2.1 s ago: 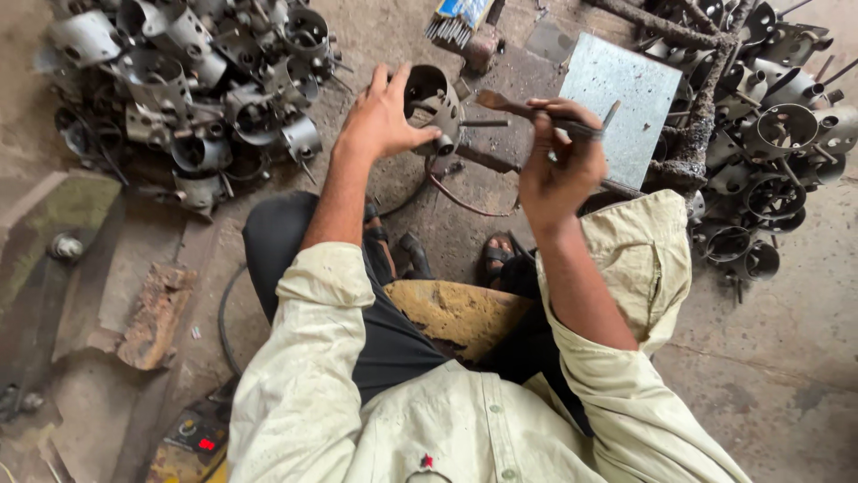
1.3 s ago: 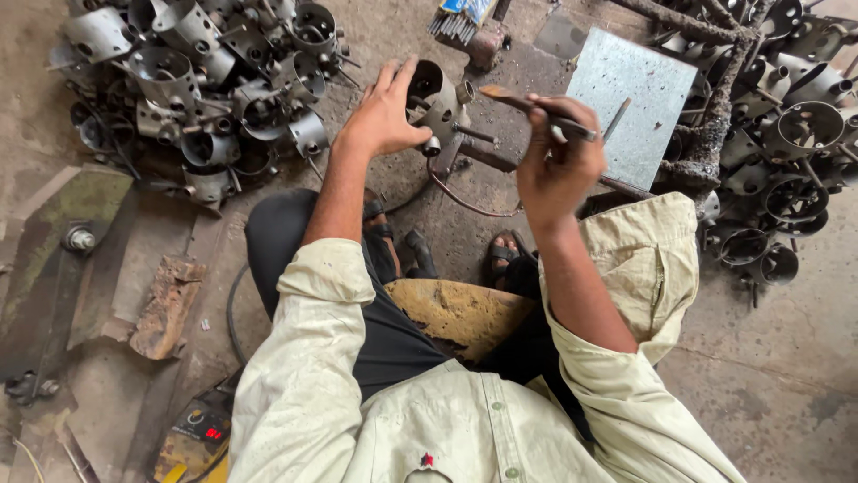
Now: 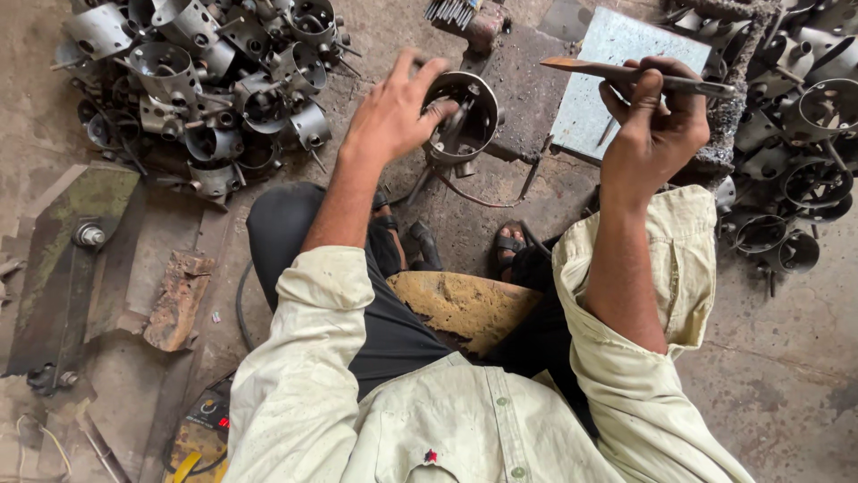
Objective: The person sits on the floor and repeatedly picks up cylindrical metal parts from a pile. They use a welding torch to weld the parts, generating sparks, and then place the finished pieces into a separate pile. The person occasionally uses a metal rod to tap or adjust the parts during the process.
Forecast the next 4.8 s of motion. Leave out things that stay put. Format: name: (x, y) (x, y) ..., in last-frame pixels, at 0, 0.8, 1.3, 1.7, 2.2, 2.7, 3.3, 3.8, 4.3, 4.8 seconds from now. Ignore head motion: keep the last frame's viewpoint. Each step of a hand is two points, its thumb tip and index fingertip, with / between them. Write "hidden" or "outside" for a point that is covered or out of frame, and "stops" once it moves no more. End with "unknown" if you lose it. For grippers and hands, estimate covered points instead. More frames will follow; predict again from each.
perforated metal cylinder with protruding rods: (459, 117) (440, 104) (437, 71) (435, 72) (431, 75) (429, 70) (434, 71) (422, 81) (416, 66) (410, 67)
flat steel chisel: (635, 75) (659, 77) (560, 85) (532, 83) (544, 88) (526, 87) (535, 86) (513, 107) stops
left hand: (436, 104)/(441, 70) (442, 121)/(428, 114) (421, 99)/(435, 83) (425, 98)/(432, 81) (412, 105)/(428, 88) (394, 103)/(425, 82) (395, 101)/(422, 84) (407, 100)/(418, 93) (406, 96)/(415, 97) (409, 96)/(421, 92)
right hand: (653, 74)/(647, 66) (658, 79)/(660, 67) (562, 99)/(571, 88) (534, 95)/(536, 83) (535, 98)/(535, 87) (530, 94)/(532, 86) (528, 111)/(521, 92) (749, 196)/(738, 203) (658, 293)/(637, 288) (821, 255)/(797, 215)

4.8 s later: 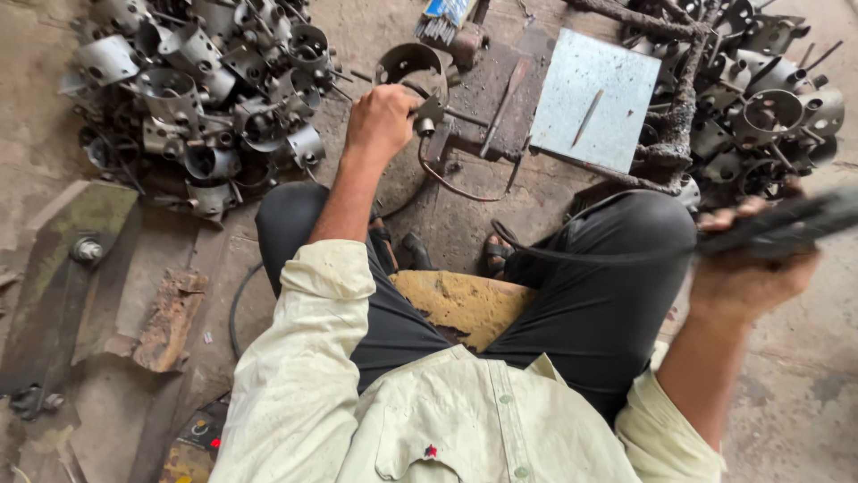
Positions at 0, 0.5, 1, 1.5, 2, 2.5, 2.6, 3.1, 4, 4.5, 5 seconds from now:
black welding electrode holder with rod: (784, 225) (535, 181) (517, 178) (521, 181) (517, 175) stops
right hand: (800, 233)/(774, 199) (507, 219)/(560, 156) (494, 218)/(543, 153) stops

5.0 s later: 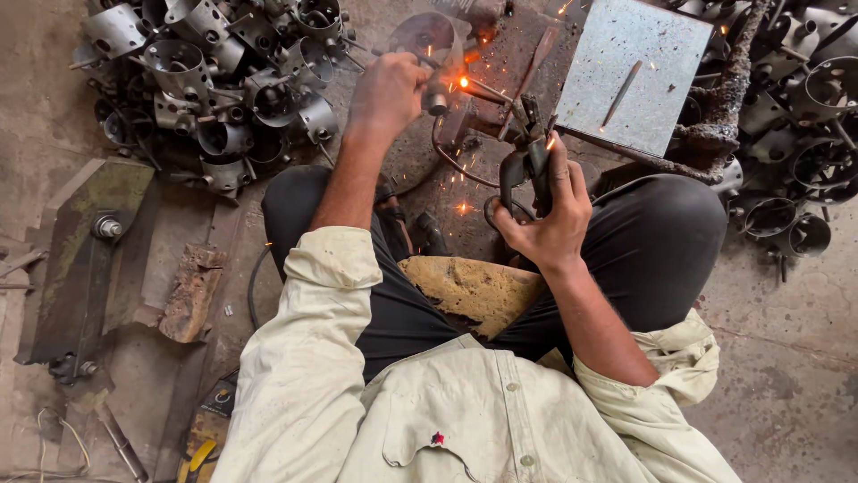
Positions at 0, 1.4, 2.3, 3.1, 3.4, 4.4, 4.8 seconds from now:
perforated metal cylinder with protruding rods: (428, 55) (430, 56) (459, 66) (457, 70) (485, 69) (427, 53) (450, 73)
black welding electrode holder with rod: (534, 153) (559, 157) (641, 151) (641, 148) (644, 148) (624, 155) (563, 178)
left hand: (421, 82)/(428, 80) (420, 85)/(428, 85) (481, 78)/(485, 47) (438, 117)/(463, 92) (465, 103)/(490, 89) (426, 74)/(427, 59) (429, 85)/(435, 69)
right hand: (503, 200)/(560, 130) (515, 191)/(585, 134) (578, 183)/(674, 141) (580, 182)/(674, 139) (585, 179)/(675, 142) (560, 183)/(655, 153) (520, 205)/(586, 155)

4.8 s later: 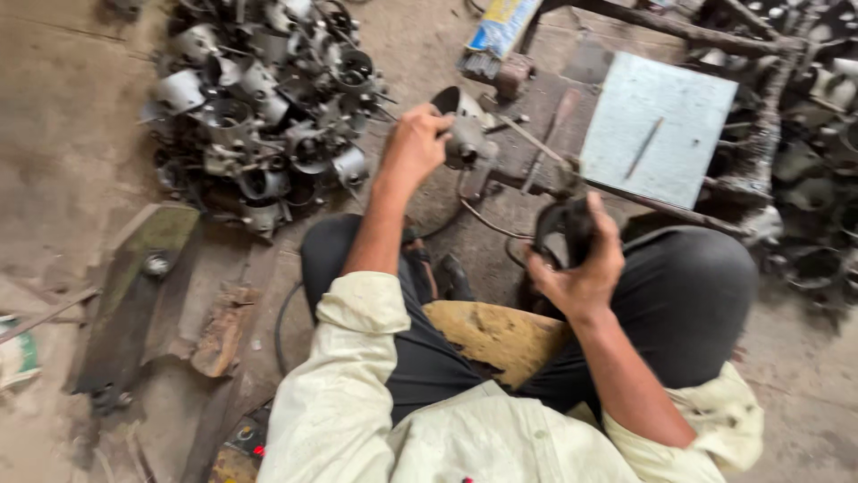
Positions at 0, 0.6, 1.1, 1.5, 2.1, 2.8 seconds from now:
black welding electrode holder with rod: (568, 219) (548, 208) (551, 204) (549, 202) stops
right hand: (529, 244)/(589, 198) (516, 239)/(568, 189) (517, 237)/(575, 184) (515, 236)/(570, 184) (516, 236)/(571, 180) (512, 239)/(563, 186)

